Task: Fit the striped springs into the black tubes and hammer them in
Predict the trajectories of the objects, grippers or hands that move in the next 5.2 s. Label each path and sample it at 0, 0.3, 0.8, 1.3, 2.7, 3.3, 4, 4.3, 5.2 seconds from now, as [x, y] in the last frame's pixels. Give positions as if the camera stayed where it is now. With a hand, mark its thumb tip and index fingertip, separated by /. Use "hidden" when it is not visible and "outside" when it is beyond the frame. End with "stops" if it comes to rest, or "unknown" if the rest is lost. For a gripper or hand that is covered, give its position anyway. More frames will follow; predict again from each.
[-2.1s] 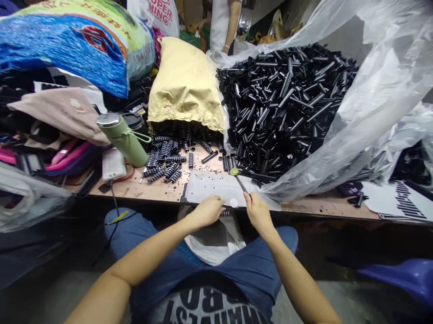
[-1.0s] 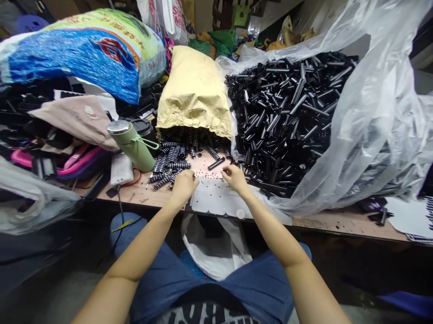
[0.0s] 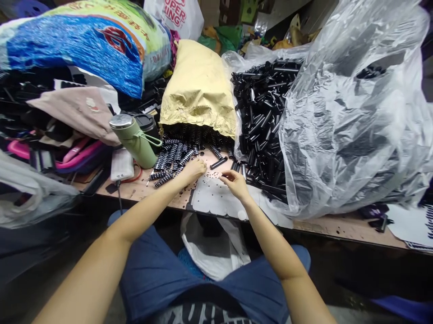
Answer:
small hammer with yellow-green tip: [268, 219] [268, 219] [268, 219] [268, 219] [268, 219] [268, 219] [268, 219] [268, 219] [257, 218]
striped spring: [209, 177] [221, 183] [224, 187] [201, 181] [212, 184] [222, 194] [223, 200] [224, 200] [230, 202]
black tube: [225, 176] [233, 180] [231, 184] hidden hidden hidden [227, 198] [227, 197] [233, 201]
left hand: [205, 169]/[206, 173] [224, 184]/[227, 179] [226, 188]/[227, 180] [206, 179]/[207, 175] [219, 186]/[218, 176] [227, 193]/[227, 190] [227, 181]/[228, 182] [229, 181]/[230, 185] [228, 208]/[235, 199]
right hand: [219, 177]/[221, 174] [231, 180]/[234, 175] [228, 185]/[226, 179] [209, 161]/[206, 157] [226, 180]/[223, 178] [230, 188]/[228, 183] [221, 214]/[227, 180] [220, 213]/[226, 179] [259, 226]/[257, 231]

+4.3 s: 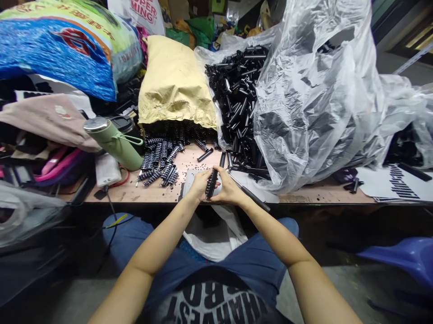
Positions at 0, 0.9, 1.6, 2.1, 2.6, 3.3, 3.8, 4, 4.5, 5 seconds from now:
small hammer with yellow-green tip: [246, 191] [242, 195] [233, 185] [232, 185] [229, 179] [243, 192] stops
striped spring: [210, 184] [218, 187] [217, 207] hidden hidden hidden hidden hidden hidden hidden
black tube: [214, 182] [222, 186] [220, 207] hidden hidden hidden hidden hidden hidden hidden
striped spring: hidden hidden hidden hidden hidden [194, 171] [191, 180] [199, 187] [203, 196] [206, 196]
black tube: hidden hidden hidden [227, 159] [227, 158] [211, 162] [199, 181] [206, 197] [208, 200] [210, 194]
left hand: [214, 167]/[216, 171] [218, 193]/[224, 184] [214, 200]/[216, 194] [146, 170]/[146, 167] [158, 160]/[151, 159] [192, 175]/[189, 175] [200, 178]/[196, 183] [209, 188]/[203, 192] [204, 182]/[209, 180] [210, 181]/[211, 180]
right hand: [210, 198]/[211, 165] [246, 203]/[246, 208] [239, 193]/[243, 198] [230, 184]/[235, 183] [224, 168]/[226, 167] [213, 167]/[215, 166] [204, 194]/[208, 188] [203, 212]/[203, 179] [204, 226]/[210, 181] [203, 218]/[211, 176]

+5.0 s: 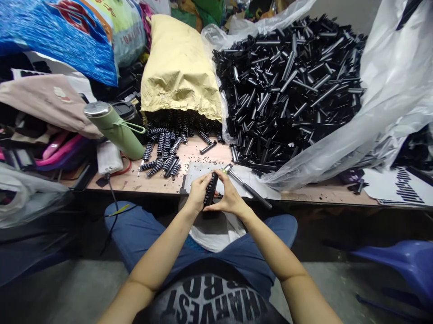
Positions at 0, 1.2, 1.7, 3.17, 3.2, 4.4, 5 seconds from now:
small hammer with yellow-green tip: [248, 188] [246, 185] [245, 182] [246, 175] stops
striped spring: [209, 190] [212, 179] [215, 183] hidden hidden hidden hidden
black tube: [213, 188] [216, 177] [220, 182] hidden hidden hidden hidden
striped spring: hidden hidden hidden [193, 140] [193, 143] [199, 172] [204, 170]
black tube: hidden hidden hidden [235, 147] [235, 147] [226, 187] [219, 177]
left hand: [214, 175]/[215, 173] [215, 184]/[220, 176] [214, 184]/[219, 178] [194, 148]/[193, 144] [196, 149]/[196, 146] [201, 174]/[199, 169] [206, 157]/[210, 155]
right hand: [205, 211]/[215, 170] [228, 187]/[234, 175] [245, 193]/[243, 200] [235, 156]/[236, 156] [236, 156]/[236, 156] [221, 194]/[230, 170] [212, 194]/[222, 158]

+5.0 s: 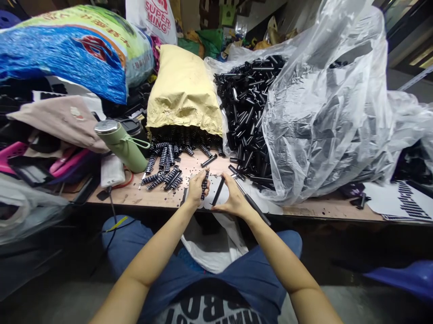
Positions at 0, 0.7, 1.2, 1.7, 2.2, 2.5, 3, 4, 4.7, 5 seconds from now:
small hammer with yellow-green tip: [249, 200] [249, 200] [247, 196] [241, 204] [215, 202] [242, 187] [241, 191] [249, 198] stops
striped spring: [204, 184] [209, 193] [220, 191] [217, 189] [218, 194] hidden hidden hidden hidden hidden
striped spring: hidden hidden hidden hidden hidden hidden [187, 142] [204, 170] [204, 173] [210, 184]
black tube: hidden hidden hidden hidden hidden hidden hidden hidden [214, 172] [229, 200]
left hand: [206, 171]/[210, 169] [216, 176]/[218, 178] [214, 194]/[223, 187] [214, 195]/[222, 188] [222, 201]/[224, 187] [224, 206]/[231, 200] [192, 155]/[191, 151] [209, 164]/[206, 162] [216, 174]/[211, 175] [205, 192]/[205, 183]
right hand: [212, 208]/[222, 172] [209, 205]/[213, 174] [236, 197]/[240, 187] [244, 209]/[245, 213] [223, 208]/[225, 211] [248, 195]/[251, 198] [239, 183]/[240, 183] [230, 143]/[231, 146] [210, 190]/[211, 158] [222, 214]/[226, 185]

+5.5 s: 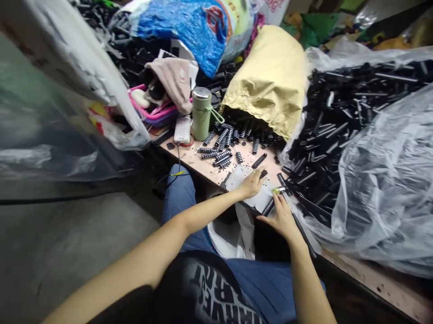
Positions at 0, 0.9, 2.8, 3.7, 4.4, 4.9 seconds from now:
small hammer with yellow-green tip: [295, 219] [295, 219] [249, 188] [289, 203] [298, 219] [298, 219]
striped spring: [262, 174] [254, 194] [254, 189] [240, 238] hidden hidden
black tube: [269, 207] [259, 191] [260, 191] [238, 235] hidden hidden
left hand: [265, 178]/[267, 168] [271, 177]/[269, 182] [259, 206]/[263, 190] [248, 170]/[245, 160] [220, 157]/[221, 149] unknown
right hand: [258, 215]/[272, 192] [248, 208]/[272, 177] [244, 196]/[243, 199] [286, 205]/[289, 210] [300, 165]/[302, 169] unknown

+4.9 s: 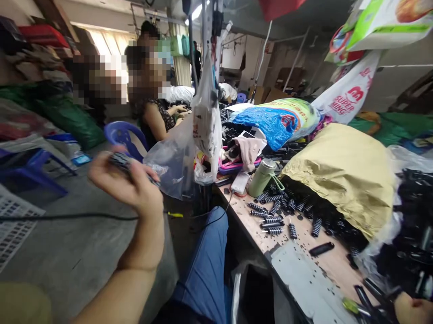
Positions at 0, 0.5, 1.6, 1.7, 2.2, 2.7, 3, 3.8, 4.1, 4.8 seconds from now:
small hammer with yellow-green tip: [362, 314] [362, 314] [362, 314] [362, 314] [362, 314] [362, 314] [362, 314] [362, 314] [362, 314] outside
striped spring: [125, 165] [249, 200] [304, 254] [301, 261] [299, 265] [309, 282] [305, 287] [314, 295] [322, 300] [318, 303]
black tube: hidden [339, 278] [335, 297] [325, 310] [320, 296] [314, 284] [313, 288] [319, 297] [330, 302] [327, 311]
left hand: [134, 165]/[113, 160] [261, 200]/[255, 191] [318, 265]/[315, 254] [314, 254]/[313, 255] [315, 255]/[316, 259] [325, 270]/[326, 278] [330, 273]/[326, 280] [319, 293]/[327, 294] [317, 300]/[326, 300] outside/[330, 311]

